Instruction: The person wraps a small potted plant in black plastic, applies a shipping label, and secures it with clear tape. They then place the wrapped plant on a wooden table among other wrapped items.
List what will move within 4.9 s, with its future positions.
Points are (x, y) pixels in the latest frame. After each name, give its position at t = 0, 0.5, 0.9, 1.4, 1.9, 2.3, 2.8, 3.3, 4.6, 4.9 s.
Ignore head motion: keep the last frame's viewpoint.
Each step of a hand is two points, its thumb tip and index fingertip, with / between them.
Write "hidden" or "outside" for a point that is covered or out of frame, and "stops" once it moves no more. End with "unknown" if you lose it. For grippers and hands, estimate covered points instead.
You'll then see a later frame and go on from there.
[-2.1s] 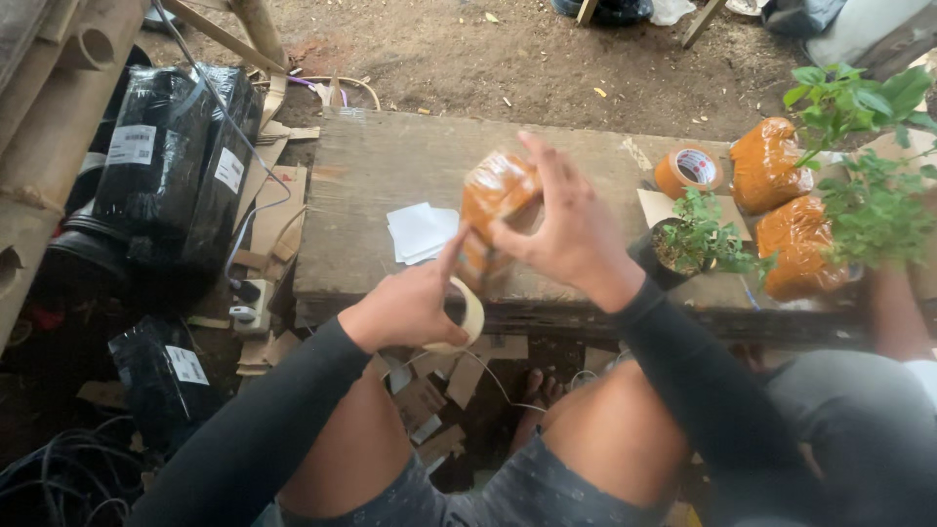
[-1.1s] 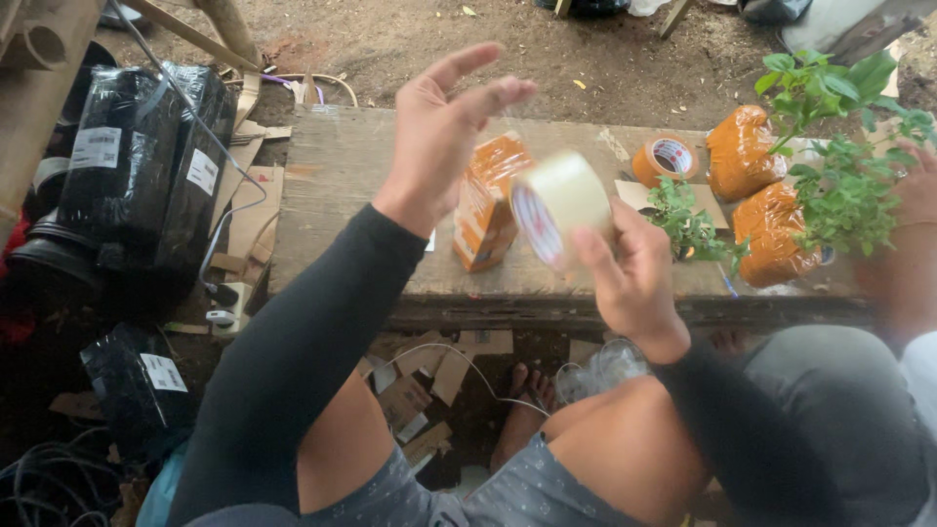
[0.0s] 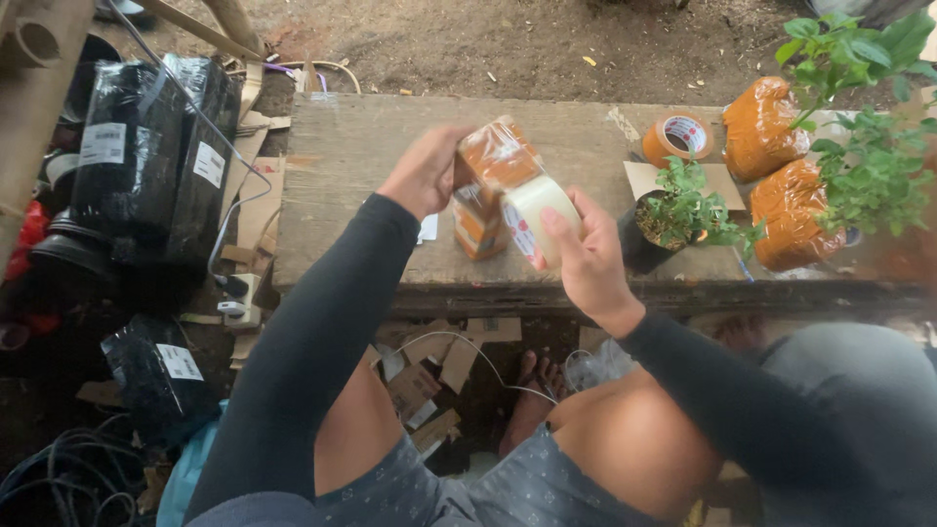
orange taped cardboard box: (490, 183) (492, 227) (481, 177) (481, 163) (487, 182) (478, 173) (488, 163) (488, 163) (493, 177) (488, 185)
clear tape roll: (539, 220) (556, 216) (543, 233) (528, 232) (465, 254) (465, 254) (462, 251) (464, 245) hidden (345, 238)
small dark cutter blade: hidden hidden hidden hidden (544, 226) (543, 236) (552, 226) hidden hidden (555, 145)
left hand: (465, 132)/(472, 132) (500, 212)/(529, 134) (502, 203)/(535, 155) (489, 211)/(502, 176) (488, 214)/(495, 136) (473, 193)/(476, 126) (471, 208)/(451, 199) (491, 275)/(492, 214) (381, 241)/(377, 208) (376, 234)/(368, 174)
right hand: (547, 211)/(536, 214) (550, 194)/(538, 217) (531, 200)/(522, 217) (530, 215)/(522, 216) (550, 224)/(532, 197) (545, 235)/(549, 223) (540, 228)/(534, 212) (523, 208)/(507, 192) (474, 188)/(536, 136) (488, 209)/(533, 129)

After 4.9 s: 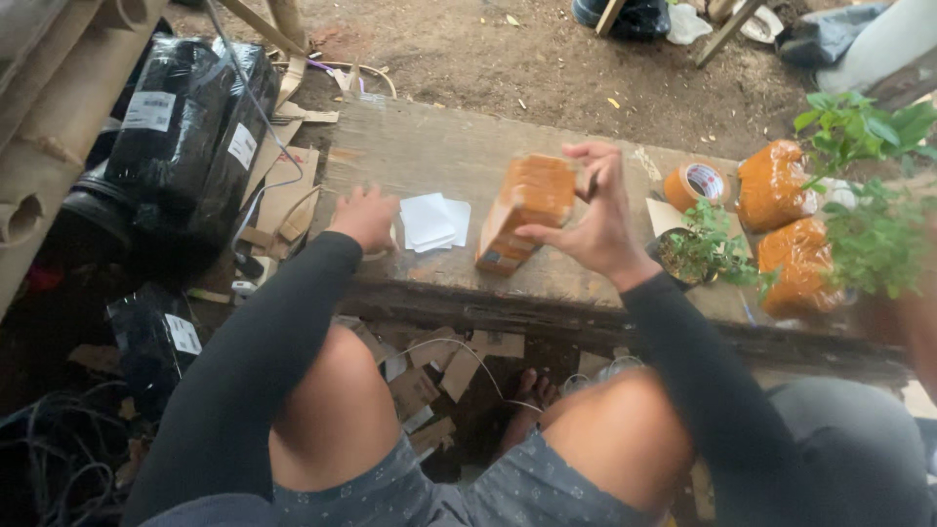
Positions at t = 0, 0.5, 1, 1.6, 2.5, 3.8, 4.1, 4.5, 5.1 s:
orange taped cardboard box: (524, 212) (521, 246) (510, 170) (614, 174) stops
clear tape roll: (372, 246) (339, 231) stops
small dark cutter blade: (591, 184) (648, 173) (561, 171) (574, 172) (511, 258) (511, 270) (511, 270) hidden hidden
black wrapped parcel with label: (161, 120) (161, 120) (161, 120) (161, 120) (161, 120) (162, 129) (148, 143) (210, 226) (140, 233)
left hand: (399, 247)/(400, 190) (522, 265)/(497, 174) (499, 215)/(473, 174) (425, 223)/(418, 193) (448, 192)/(450, 173) (205, 174)/(107, 124) (190, 214)/(87, 167) (248, 322)/(143, 274) (185, 329)/(94, 284)
right hand: (521, 234)/(573, 168) (583, 187)/(613, 176) (517, 219)/(564, 181) (552, 199)/(598, 188) (517, 258)/(523, 234) (535, 262)/(531, 251) (528, 256)/(524, 246) (479, 277)/(479, 274) (499, 298)/(483, 293)

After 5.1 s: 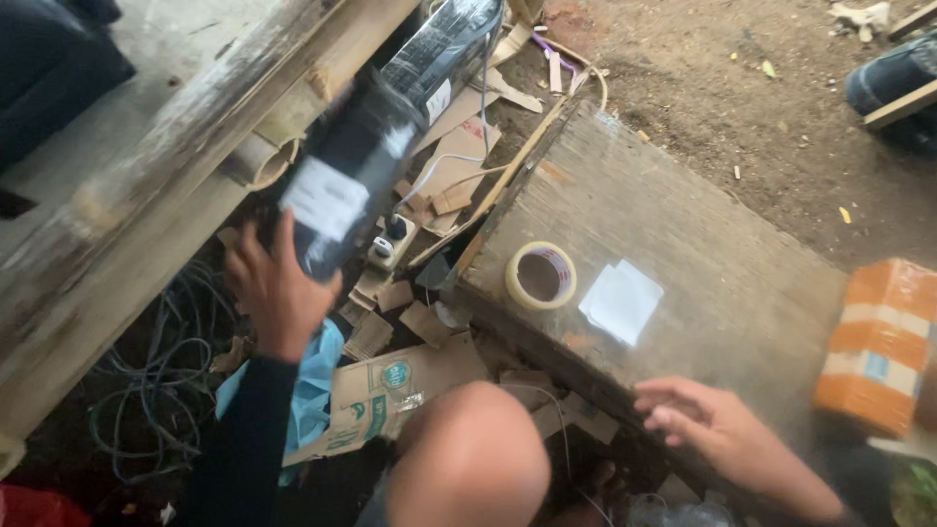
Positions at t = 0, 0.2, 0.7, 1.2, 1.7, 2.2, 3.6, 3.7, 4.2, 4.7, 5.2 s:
small dark cutter blade: hidden hidden hidden hidden hidden hidden (657, 368) (659, 363) (742, 354) (852, 391) (764, 443)
black wrapped parcel with label: (346, 176) (379, 94) (492, 104) (476, 116) stops
small black wrapped parcel with label: (291, 259) (291, 259) (291, 259) (291, 258) (339, 291) (547, 346) outside (901, 344) (755, 364) (769, 408) (695, 445)
left hand: (338, 276)/(290, 209) (369, 181)/(323, 115) (479, 166)/(464, 96) (322, 263)/(250, 224) (317, 301)/(324, 272) (517, 421)/(496, 313) (835, 397)/(862, 244) (788, 401)/(844, 251) (705, 408)/(745, 285) (714, 441)/(762, 339) (636, 454)/(747, 374)
right hand: (659, 413)/(635, 388) (651, 405)/(632, 379) (673, 405)/(654, 382) (675, 396)/(666, 382) (632, 391)/(628, 347) (647, 451)/(679, 323) (677, 388)/(670, 362) (672, 378)/(670, 357) (733, 363)/(739, 348) (812, 392)/(800, 376) (717, 442)/(715, 399)

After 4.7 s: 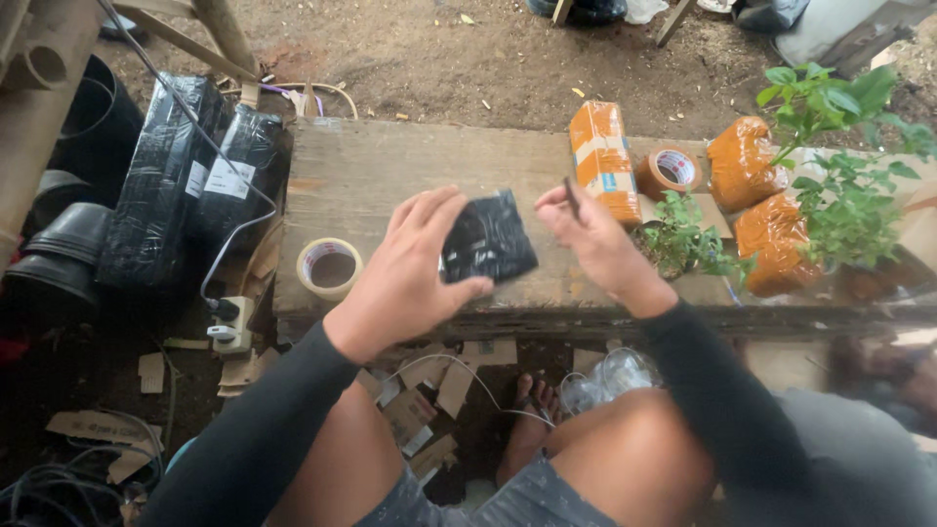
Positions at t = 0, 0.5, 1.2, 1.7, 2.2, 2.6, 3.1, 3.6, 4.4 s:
small dark cutter blade: (572, 199) (532, 271) (534, 242) (536, 221) (506, 228) (514, 220) (506, 232) (500, 219) (503, 225)
small black wrapped parcel with label: (486, 242) (471, 303) (490, 247) (485, 268) (467, 277) (469, 268) (468, 278) (469, 271) (473, 271)
left hand: (485, 291)/(461, 199) (443, 340)/(460, 229) (477, 293)/(493, 183) (495, 316)/(497, 227) (468, 305)/(482, 251) (469, 301)/(485, 243) (471, 314)/(476, 243) (482, 314)/(452, 236) (484, 311)/(458, 240)
right hand: (546, 216)/(541, 211) (504, 293)/(486, 264) (575, 195)/(562, 214) (538, 222)/(537, 230) (502, 230)/(505, 227) (507, 223)/(505, 229) (501, 231)/(502, 241) (491, 214)/(491, 219) (494, 220)/(492, 226)

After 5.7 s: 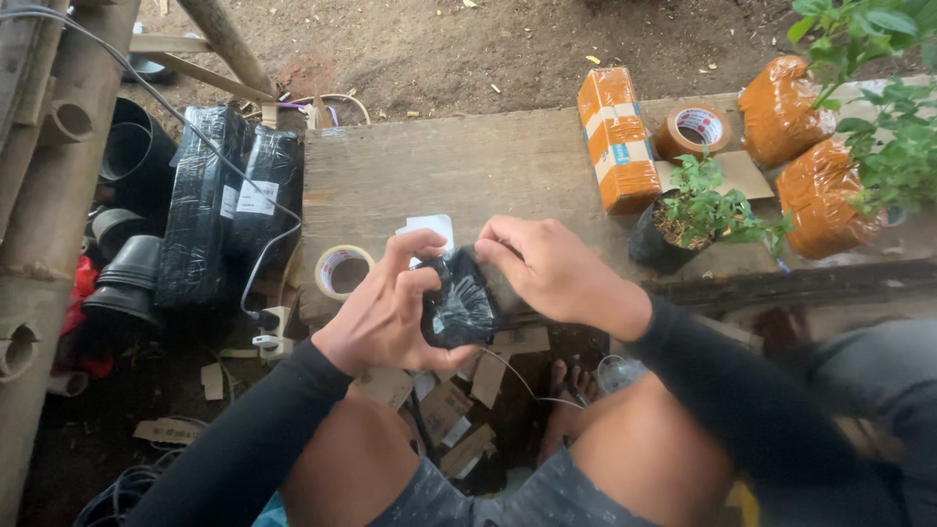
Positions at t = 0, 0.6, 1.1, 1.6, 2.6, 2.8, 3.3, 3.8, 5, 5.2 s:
small dark cutter blade: (489, 246) (495, 246) (511, 242) (526, 237) (499, 260) (492, 257) (494, 259) (496, 260) (557, 236) (521, 264)
small black wrapped parcel with label: (460, 300) (469, 295) (450, 265) (462, 279) (463, 280) (474, 288) (484, 284) (476, 287) (479, 292) (475, 298)
left hand: (468, 348)/(433, 275) (472, 345)/(436, 272) (462, 299)/(411, 224) (452, 331)/(455, 260) (458, 331)/(447, 259) (474, 332)/(450, 260) (475, 336)/(468, 250) (475, 334)/(459, 262) (471, 346)/(482, 272) (464, 365)/(470, 296)
right hand: (483, 247)/(486, 250) (482, 254)/(483, 254) (507, 286)/(510, 293) (532, 239)/(543, 262) (501, 264)/(500, 270) (498, 263)/(503, 260) (538, 352)/(551, 358) (505, 263)/(505, 262) (526, 267)/(544, 255) (501, 319)/(521, 283)

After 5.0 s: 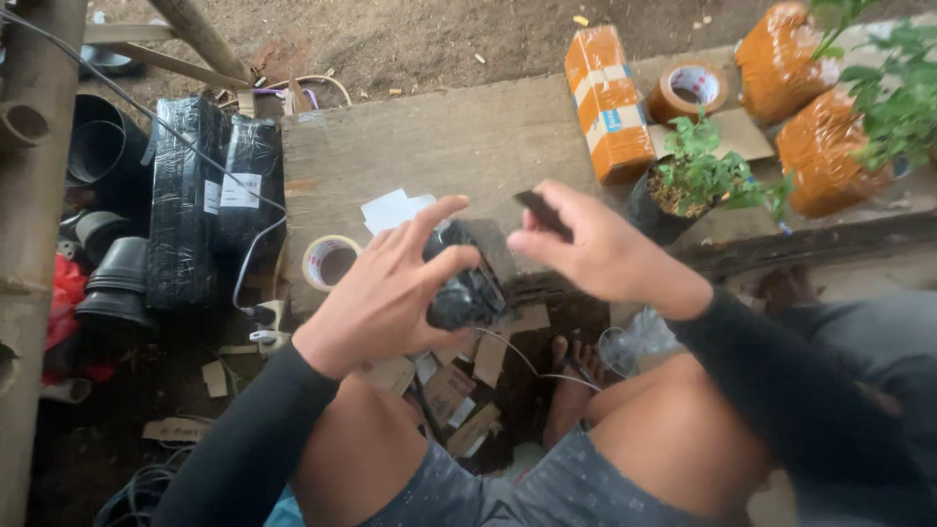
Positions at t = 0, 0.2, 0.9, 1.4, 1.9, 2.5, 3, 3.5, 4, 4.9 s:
small dark cutter blade: (543, 214) (508, 246) (496, 231) (505, 212) (472, 202) (432, 241) (422, 240) (415, 132) (437, 90) hidden
small black wrapped parcel with label: (466, 278) (462, 284) (439, 291) (425, 286) (396, 287) (391, 266) (393, 264) (380, 248) (376, 233) (379, 228)
left hand: (461, 333)/(467, 257) (455, 353)/(456, 283) (432, 374)/(431, 294) (404, 345)/(402, 282) (385, 342)/(372, 283) (402, 335)/(386, 262) (403, 331)/(389, 261) (390, 310)/(375, 238) (384, 293)/(369, 220) (372, 268)/(355, 194)
right hand: (513, 249)/(531, 235) (490, 305)/(509, 266) (476, 282)/(498, 252) (481, 259)/(510, 239) (453, 252)/(477, 228) (435, 264)/(415, 239) (434, 252)/(422, 231) (409, 171)/(424, 169) (432, 127)/(446, 132) (550, 187)/(541, 186)

